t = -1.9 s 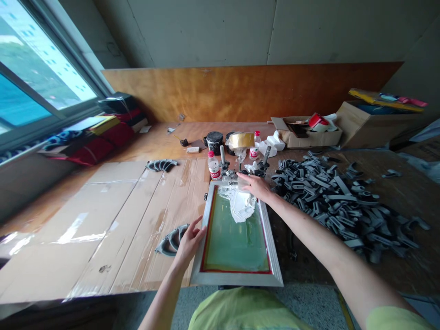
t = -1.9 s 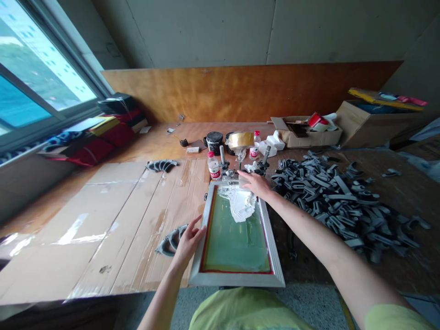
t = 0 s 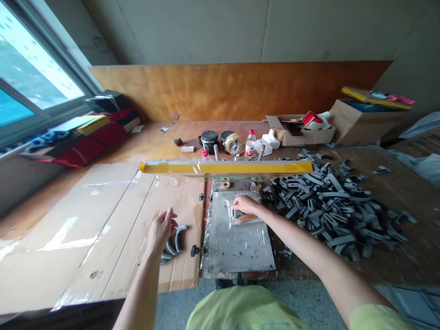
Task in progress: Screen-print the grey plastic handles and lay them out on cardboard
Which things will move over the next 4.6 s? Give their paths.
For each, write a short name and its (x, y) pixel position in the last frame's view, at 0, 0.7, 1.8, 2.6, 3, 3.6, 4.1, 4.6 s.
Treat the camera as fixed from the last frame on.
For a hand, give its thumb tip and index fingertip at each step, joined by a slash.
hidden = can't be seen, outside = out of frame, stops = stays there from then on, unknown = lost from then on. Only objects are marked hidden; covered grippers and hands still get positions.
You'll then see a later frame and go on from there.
aluminium screen-printing frame with green mesh: (227, 171) (233, 222) (231, 228) (232, 169) (246, 178) stops
small squeegee: hidden (242, 173) (238, 206) hidden hidden hidden hidden hidden
nested row of grey handles: (173, 243) (173, 243) (173, 243) (173, 243) (173, 243) (173, 243) (155, 247) (155, 250)
grey plastic handle: (238, 210) hidden hidden (244, 209) (221, 237) (140, 273) hidden hidden
grey plastic handle: hidden hidden hidden hidden hidden (269, 189) (279, 191) (267, 195)
left hand: (176, 205)/(179, 213) (180, 209)/(192, 209) (201, 230)/(200, 224) (174, 173)/(188, 177) (215, 229)/(220, 236) (148, 262)/(155, 269) (172, 249)/(166, 249) (180, 243)/(176, 247)
right hand: (234, 209)/(235, 208) (245, 208)/(240, 194) (244, 206)/(240, 209) (249, 207)/(252, 202) (229, 234)/(229, 231) (271, 195)/(272, 197) (276, 186)/(281, 186) (267, 201)/(268, 195)

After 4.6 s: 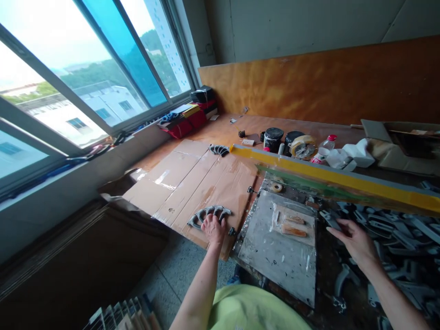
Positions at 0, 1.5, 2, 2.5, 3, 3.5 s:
aluminium screen-printing frame with green mesh: (316, 183) (316, 183) (316, 183) (276, 231) (274, 237) (274, 236)
small squeegee: hidden (301, 177) (301, 177) (301, 177) (291, 200) (291, 214)
nested row of grey handles: (210, 215) (209, 156) (212, 160) stops
grey plastic handle: (331, 221) hidden (282, 216) hidden hidden hidden
left hand: (223, 220)/(219, 221) (220, 164)/(215, 161) (231, 170)/(233, 171) (240, 202)/(243, 205) (244, 219)/(244, 212) (245, 219)/(244, 214)

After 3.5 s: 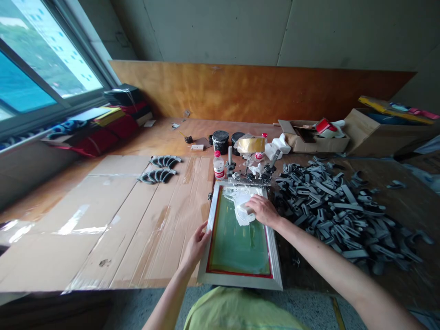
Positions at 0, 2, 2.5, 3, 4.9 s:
aluminium screen-printing frame with green mesh: (241, 233) (228, 180) (244, 173) (241, 234) (246, 174)
small squeegee: (250, 207) (254, 178) stops
left hand: (211, 230)/(209, 224) (189, 213)/(188, 224) (192, 160)/(197, 176) (205, 222)/(208, 219) (198, 177)/(205, 181)
right hand: (254, 209)/(248, 212) (294, 214)/(297, 209) (253, 218)/(248, 209) (276, 196)/(272, 190) (257, 216)/(256, 210)

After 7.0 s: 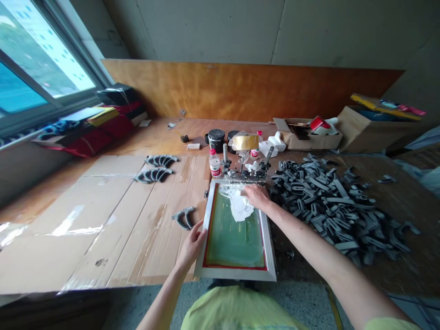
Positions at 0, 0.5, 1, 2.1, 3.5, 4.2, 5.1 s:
aluminium screen-printing frame with green mesh: (236, 226) (235, 227) (236, 229) (231, 169) (236, 228) (237, 226) (245, 185)
small squeegee: (245, 192) (246, 206) (246, 178) hidden (246, 183) (249, 205) (246, 171)
right hand: (248, 196)/(246, 196) (252, 206)/(246, 209) (246, 181)/(243, 165) (290, 213)/(284, 215) (253, 188)/(250, 177) (253, 206)/(249, 210) unknown

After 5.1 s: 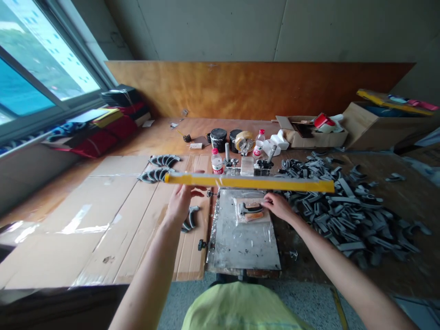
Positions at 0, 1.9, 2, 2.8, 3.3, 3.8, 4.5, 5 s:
aluminium screen-printing frame with green mesh: (247, 183) (243, 208) (242, 225) (239, 226) (240, 227) (248, 181) (256, 173) (256, 173)
small squeegee: (247, 166) (247, 166) (247, 166) (255, 201) (249, 185) (247, 165) stops
grey plastic handle: hidden hidden hidden hidden hidden (252, 208) (173, 236) (163, 240)
left hand: (191, 176)/(201, 179) (189, 193)/(202, 199) (197, 213)/(204, 213) (209, 229)/(208, 222) (208, 227)/(206, 220) (192, 174)/(201, 177) (176, 231)/(186, 241) (166, 238)/(169, 245)

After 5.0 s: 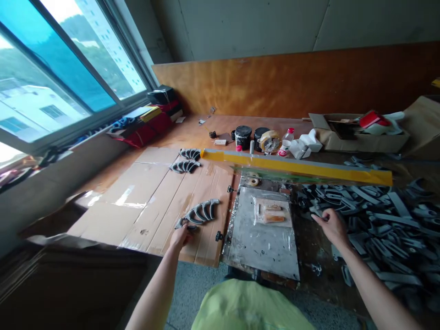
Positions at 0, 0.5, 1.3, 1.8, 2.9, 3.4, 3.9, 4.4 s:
aluminium screen-printing frame with green mesh: (285, 172) (285, 172) (285, 172) (285, 172) (278, 172) (267, 205) (259, 228) (258, 228)
small squeegee: (272, 165) (272, 165) (272, 165) (272, 165) (272, 165) (272, 165) (270, 188) (275, 215)
nested row of grey handles: (199, 213) (206, 211) (196, 210) (192, 197) (180, 182) stops
grey plastic handle: (319, 214) (269, 212) (265, 210) (266, 211) (262, 209) hidden hidden hidden
left hand: (188, 224)/(190, 231) (197, 217)/(196, 220) (212, 212)/(202, 214) (205, 207)/(198, 204) (211, 165)/(216, 170) unknown
right hand: (312, 214)/(321, 218) (274, 217)/(269, 214) (271, 213)/(265, 211) (271, 216)/(267, 211) (262, 217)/(257, 204) (297, 205)/(293, 202) (271, 192)/(270, 189) (282, 213)/(276, 217)

